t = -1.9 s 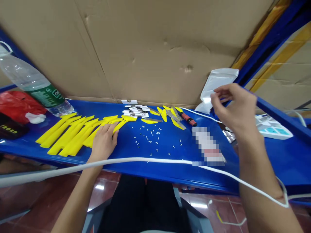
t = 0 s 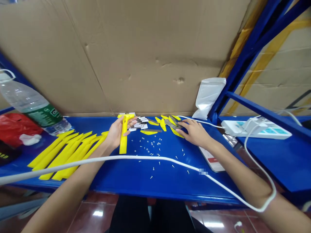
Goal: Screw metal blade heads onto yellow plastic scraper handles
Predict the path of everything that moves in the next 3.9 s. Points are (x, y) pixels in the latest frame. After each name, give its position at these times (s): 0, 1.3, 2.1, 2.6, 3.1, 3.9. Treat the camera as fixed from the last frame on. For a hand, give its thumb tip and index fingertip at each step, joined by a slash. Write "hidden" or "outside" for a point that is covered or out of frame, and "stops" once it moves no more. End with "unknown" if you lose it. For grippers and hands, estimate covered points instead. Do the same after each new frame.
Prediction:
yellow T-shaped scraper handle: (124, 133) (127, 129) (127, 130) (132, 133) (140, 133) (134, 133)
yellow plastic clamp plate: hidden hidden (169, 116) (161, 110) (152, 121) (167, 123)
metal scraper blade: hidden hidden hidden (169, 119) (150, 116) (149, 132)
left hand: (127, 115)/(134, 114) (126, 110)/(131, 113) (126, 111)/(132, 114) (130, 110)/(135, 118) (153, 115)/(150, 122) (150, 119)/(146, 128)
right hand: (178, 127)/(178, 122) (172, 119)/(175, 119) (173, 117)/(172, 117) (164, 110)/(167, 111) (149, 123)/(151, 122) (154, 123)/(161, 127)

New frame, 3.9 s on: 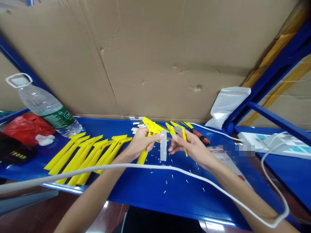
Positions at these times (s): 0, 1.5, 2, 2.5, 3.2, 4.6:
yellow T-shaped scraper handle: (146, 144) (152, 158) (152, 152) (153, 152) (156, 159) (159, 159)
yellow plastic clamp plate: (185, 140) (191, 138) (184, 137) (195, 121) (167, 139) (171, 141)
metal scraper blade: (163, 146) (169, 142) (163, 132) (163, 132) (170, 136) (172, 138)
left hand: (165, 134)/(160, 141) (174, 146)/(174, 155) (166, 134)/(168, 142) (165, 135)/(167, 141) (174, 146)/(175, 149) (176, 143)/(178, 150)
right hand: (171, 138)/(177, 142) (171, 141)/(188, 141) (182, 129)/(185, 135) (195, 124)/(199, 125) (172, 139)/(170, 138) (174, 138)/(172, 135)

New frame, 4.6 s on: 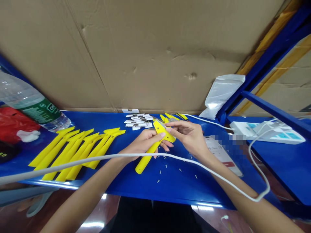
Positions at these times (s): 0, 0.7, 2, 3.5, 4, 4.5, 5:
yellow T-shaped scraper handle: (152, 150) (153, 150) (139, 122) (150, 139) (153, 144) (151, 147) (151, 147)
yellow plastic clamp plate: (164, 131) (164, 131) (128, 107) (153, 121) (157, 125) (156, 126) (155, 127)
metal scraper blade: (166, 128) (166, 127) (127, 101) (154, 117) (158, 121) (157, 122) (158, 124)
left hand: (169, 133)/(171, 140) (167, 132)/(171, 139) (131, 107)/(141, 106) (155, 122)/(159, 124) (161, 126)/(166, 129) (163, 128)/(166, 132) (160, 128)/(164, 131)

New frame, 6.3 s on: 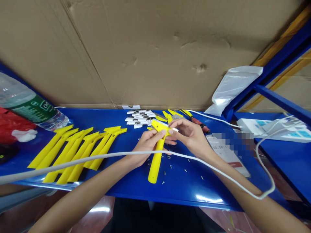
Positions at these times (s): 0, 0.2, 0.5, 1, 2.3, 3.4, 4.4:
yellow T-shaped scraper handle: (158, 151) (158, 152) (159, 152) (158, 151) (148, 135) (148, 136) (155, 157)
yellow plastic clamp plate: (161, 128) (161, 129) (161, 129) (160, 128) (142, 113) (144, 113) (167, 134)
metal scraper blade: (164, 125) (164, 125) (163, 125) (162, 123) (142, 107) (143, 108) (170, 131)
small metal screw: hidden hidden hidden hidden hidden (169, 144) (173, 127)
left hand: (169, 131)/(173, 134) (169, 131)/(173, 135) (169, 131)/(172, 134) (170, 130)/(171, 135) (148, 113)/(152, 117) (148, 114)/(153, 119) (173, 136)/(175, 143)
right hand: (168, 131)/(171, 129) (169, 132)/(171, 129) (169, 131)/(170, 130) (170, 131)/(171, 133) (183, 118)/(184, 118) (171, 142)/(171, 145) (177, 129)/(174, 129)

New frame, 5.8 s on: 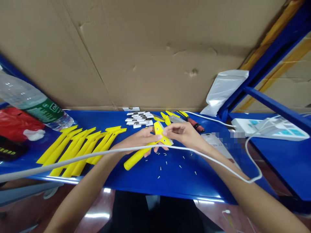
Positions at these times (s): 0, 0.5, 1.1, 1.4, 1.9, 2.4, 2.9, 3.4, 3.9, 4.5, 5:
yellow T-shaped scraper handle: (143, 151) (138, 146) (145, 140) (145, 143) (152, 131) (157, 131) (140, 131) (141, 132) (149, 139) (149, 142) (149, 142)
yellow plastic clamp plate: (162, 134) (156, 130) (161, 126) (162, 131) (165, 127) (167, 127) hidden hidden hidden hidden hidden
metal scraper blade: hidden (159, 128) (165, 123) (166, 130) (161, 122) (156, 113) (151, 104) (153, 106) (163, 116) stops
small metal screw: (164, 140) (158, 137) (163, 131) (163, 137) hidden hidden hidden hidden hidden hidden hidden
small metal nut: hidden hidden (184, 141) (166, 120) (166, 126) (170, 123) (189, 107) (192, 107) (180, 116) (169, 125) (169, 126)
left hand: (165, 138)/(164, 140) (160, 134)/(154, 137) (163, 129)/(159, 131) (163, 135)/(160, 137) (163, 131)/(162, 117) (154, 137)/(169, 133) (146, 116)/(143, 111) (148, 118)/(148, 112) (159, 126)/(154, 122) (161, 127)/(157, 122) (161, 128)/(158, 124)
right hand: (161, 135)/(163, 135) (187, 142)/(184, 140) (184, 142)/(186, 143) (167, 122)/(166, 119) (164, 128)/(168, 125) (167, 124)/(171, 124) (190, 108)/(188, 106) (191, 110)/(194, 106) (182, 119)/(180, 116) (171, 126)/(169, 127) (168, 126)/(171, 126)

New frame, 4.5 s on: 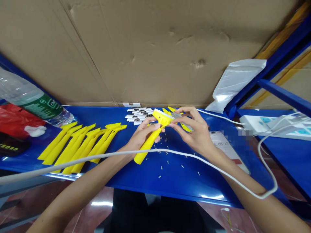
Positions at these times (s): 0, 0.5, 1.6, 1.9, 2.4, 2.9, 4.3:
yellow T-shaped scraper handle: (150, 140) (150, 140) (150, 141) (143, 133) (137, 130) (140, 135) (153, 147)
metal scraper blade: (165, 114) (164, 114) (168, 117) (156, 106) (149, 102) (157, 107) hidden
small metal nut: (171, 122) (171, 123) (171, 125) (163, 114) (156, 112) (163, 115) hidden
left hand: (162, 125)/(158, 119) (163, 126)/(159, 121) (162, 128)/(160, 122) (151, 120)/(150, 110) (141, 117)/(142, 101) (149, 122)/(149, 110) (169, 135)/(166, 130)
right hand: (173, 123)/(171, 124) (170, 124)/(173, 124) (169, 129)/(176, 121) (177, 122)/(181, 119) (196, 155)/(195, 152) (194, 169)/(203, 172) (172, 131)/(173, 131)

